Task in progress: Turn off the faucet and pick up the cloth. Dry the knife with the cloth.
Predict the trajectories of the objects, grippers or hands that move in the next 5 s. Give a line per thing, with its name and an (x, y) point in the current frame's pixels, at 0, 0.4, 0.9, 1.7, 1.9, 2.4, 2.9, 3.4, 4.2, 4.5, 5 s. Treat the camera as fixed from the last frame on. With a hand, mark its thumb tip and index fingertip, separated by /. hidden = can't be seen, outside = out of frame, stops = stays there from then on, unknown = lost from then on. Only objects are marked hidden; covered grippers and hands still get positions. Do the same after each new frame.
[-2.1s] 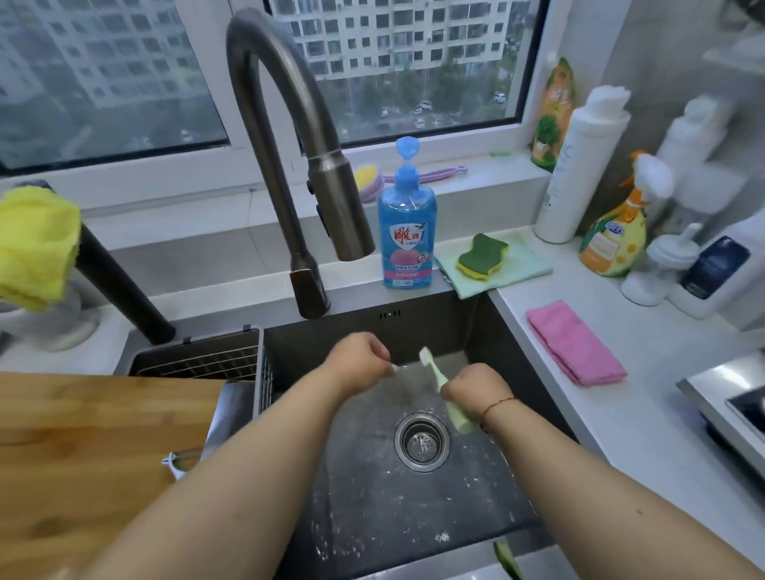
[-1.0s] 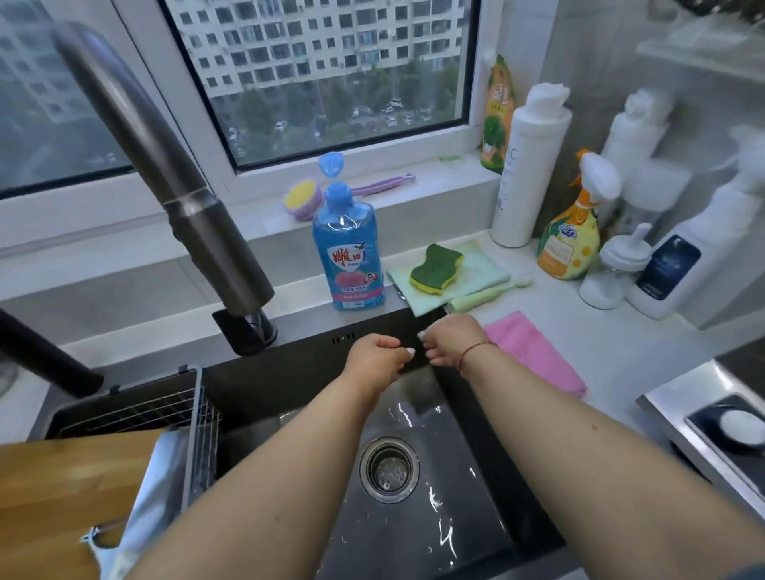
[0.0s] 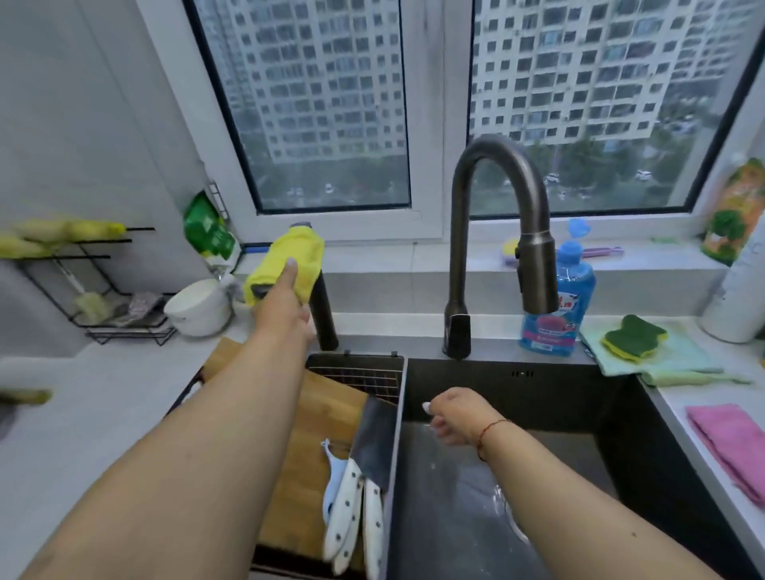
yellow cloth: (288, 263) (287, 266) (390, 383) (432, 434) (442, 441) (407, 375) (406, 312) (454, 322) (382, 369) (377, 352) (328, 382)
large white-handled cleaver: (361, 464) (361, 464) (361, 464) (364, 463) (362, 462) (349, 381) (358, 366) (349, 331) (383, 356) (377, 321) (337, 318)
left hand: (297, 247)/(286, 277) (298, 277)/(303, 278) (410, 345)/(424, 354) (358, 479)/(350, 485) (357, 486)/(355, 496) (328, 402)/(333, 413) (335, 384)/(347, 399) (305, 354)/(332, 367) (335, 369)/(344, 422) (290, 360)/(313, 386) (243, 353)/(279, 376)
right hand: (426, 411)/(429, 416) (400, 363)/(399, 366) (424, 338)/(379, 330) (473, 409)/(433, 401) (487, 412)/(446, 406) (391, 355)/(392, 344) (379, 322)/(392, 286) (461, 298)/(437, 287) (360, 339)/(350, 329) (348, 319)/(358, 320) (334, 339)/(286, 352)

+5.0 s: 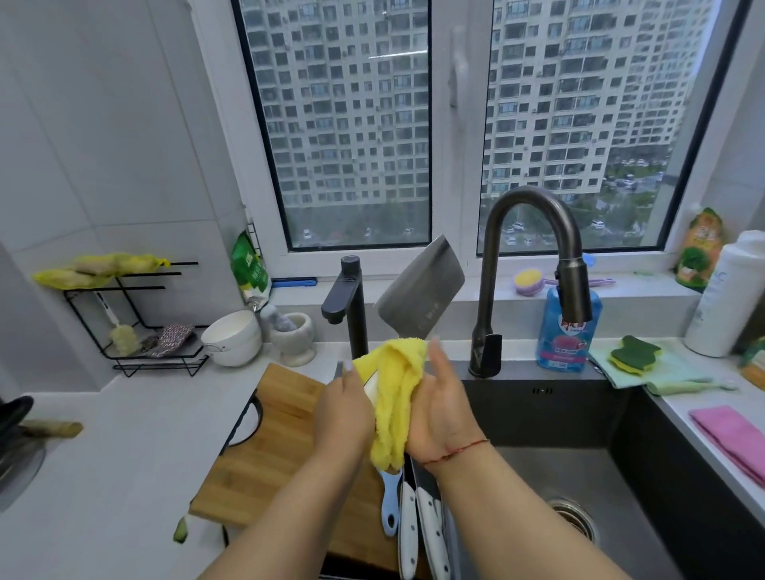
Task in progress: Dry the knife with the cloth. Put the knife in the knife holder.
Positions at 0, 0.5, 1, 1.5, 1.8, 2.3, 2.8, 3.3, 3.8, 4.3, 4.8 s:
yellow cloth: (392, 392) (384, 414) (392, 416) (364, 433) (337, 465) stops
large white-handled cleaver: (399, 335) (408, 339) (409, 386) (312, 461) (159, 479) outside hidden hidden hidden hidden hidden
left hand: (341, 359)/(363, 382) (353, 374)/(385, 403) (384, 424)/(386, 458) (287, 505)/(266, 537) (158, 517)/(156, 554) outside unknown
right hand: (428, 342)/(375, 358) (387, 365)/(373, 377) (401, 359)/(392, 377) (374, 396)/(366, 405) (259, 446)/(266, 404) outside unknown

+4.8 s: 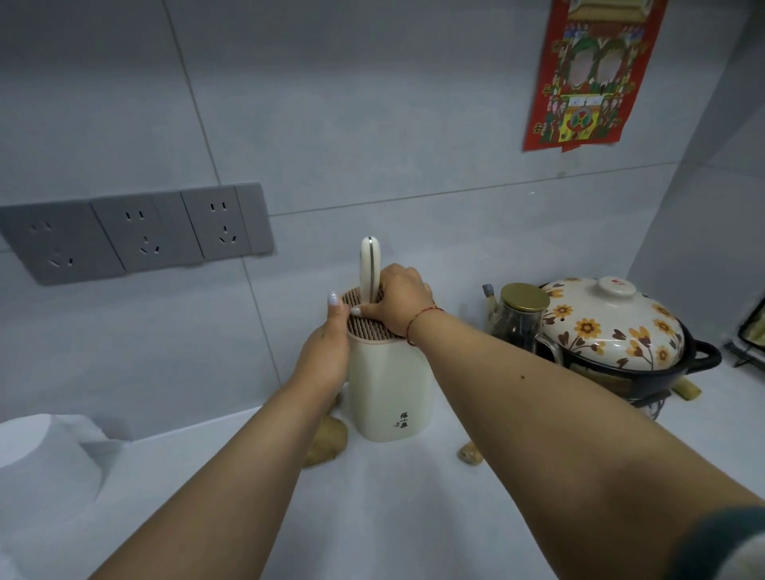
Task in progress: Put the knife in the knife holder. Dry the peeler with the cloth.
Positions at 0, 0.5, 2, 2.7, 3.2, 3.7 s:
left hand: (333, 292)/(370, 307) (380, 317)/(385, 323) outside unknown
right hand: (352, 308)/(374, 300) (421, 298)/(434, 278) unknown

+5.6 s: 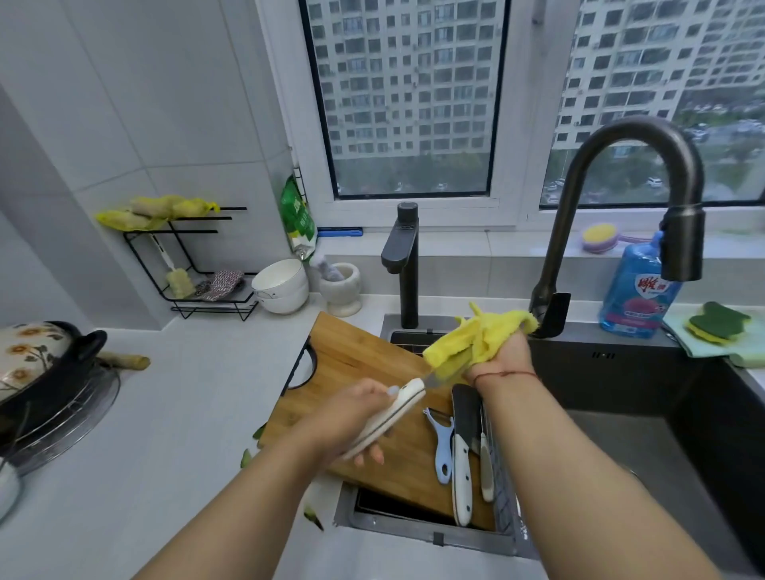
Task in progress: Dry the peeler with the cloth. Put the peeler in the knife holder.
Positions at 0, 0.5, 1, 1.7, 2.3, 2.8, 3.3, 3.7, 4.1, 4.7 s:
yellow cloth: (476, 340) (430, 356) (463, 347) (360, 373) (324, 386) (338, 379) (319, 399) stops
white-handled santoku knife: (428, 381) (426, 355) (381, 341) (375, 331) (302, 341) (215, 383) outside outside outside outside
left hand: (398, 395)/(398, 407) (414, 367)/(406, 398) (351, 351)/(367, 403) (322, 363)/(341, 401) (291, 382)/(294, 423) (214, 408)/(233, 444) (122, 415)/(115, 453) outside outside outside
right hand: (535, 298)/(483, 309) (430, 344)/(423, 352) (482, 318)/(459, 335) (358, 351)/(353, 352) (321, 351)/(316, 363) (343, 349)/(342, 359) (166, 409)/(143, 360) (19, 432)/outside (28, 420)/outside outside

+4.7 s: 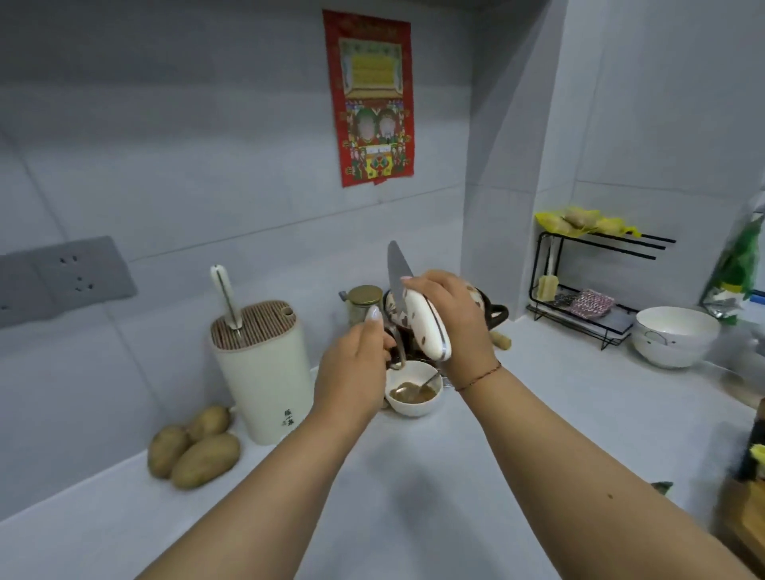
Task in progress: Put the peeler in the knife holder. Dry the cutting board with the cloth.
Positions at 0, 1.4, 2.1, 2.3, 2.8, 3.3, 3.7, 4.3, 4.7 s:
yellow cloth: (758, 462) (758, 462) (758, 462) (758, 462) (758, 462) (758, 462) outside outside outside
white-handled santoku knife: (410, 299) (247, 265) (251, 296) (252, 290) (253, 302) hidden hidden hidden hidden
left hand: (368, 306)/(396, 343) (252, 344)/(250, 350) (237, 264)/(228, 239) (246, 281)/(247, 260) (329, 304)/(323, 280) (590, 346)/(586, 325) outside outside outside
right hand: (412, 321)/(409, 283) (262, 268)/(262, 255) (251, 319)/(255, 310) (252, 319)/(261, 313) (343, 289)/(347, 280) (594, 332)/(592, 334) outside outside outside

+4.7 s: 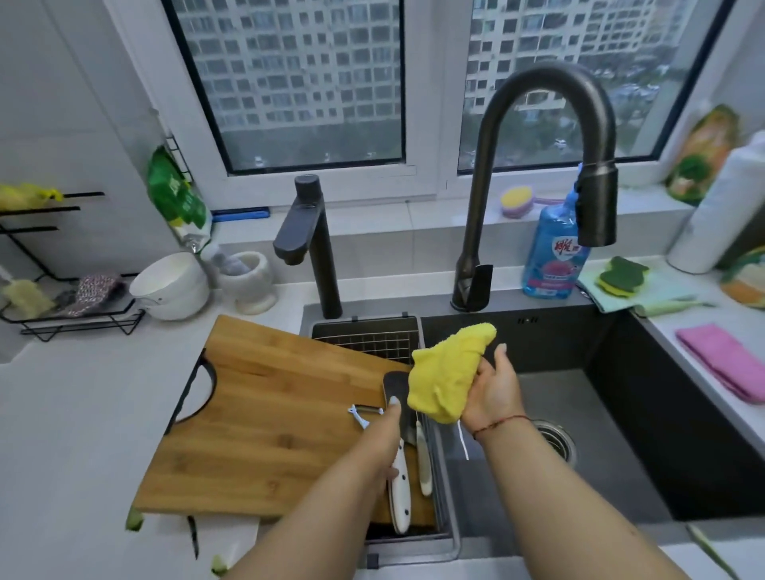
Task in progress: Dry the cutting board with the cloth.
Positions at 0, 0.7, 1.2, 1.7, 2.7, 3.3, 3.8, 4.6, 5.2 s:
yellow cloth: (448, 371) (468, 368) (474, 360) (419, 358) hidden (370, 368) (403, 336) (417, 305) (270, 394)
white-handled cleaver with rounded blade: (398, 442) (411, 440) (403, 426) (359, 389) (344, 380) (354, 339) (375, 360) (344, 376) (286, 378)
left hand: (398, 395)/(384, 421) (405, 445)/(403, 443) (399, 421)/(398, 421) (351, 385)/(356, 378) (328, 374)/(346, 386) (331, 362)/(324, 340) (357, 387)/(363, 395) (315, 400)/(328, 459) (240, 368)/(292, 430)
right hand: (498, 344)/(453, 346) (519, 341)/(473, 341) (525, 334)/(478, 335) (424, 330)/(427, 353) unknown

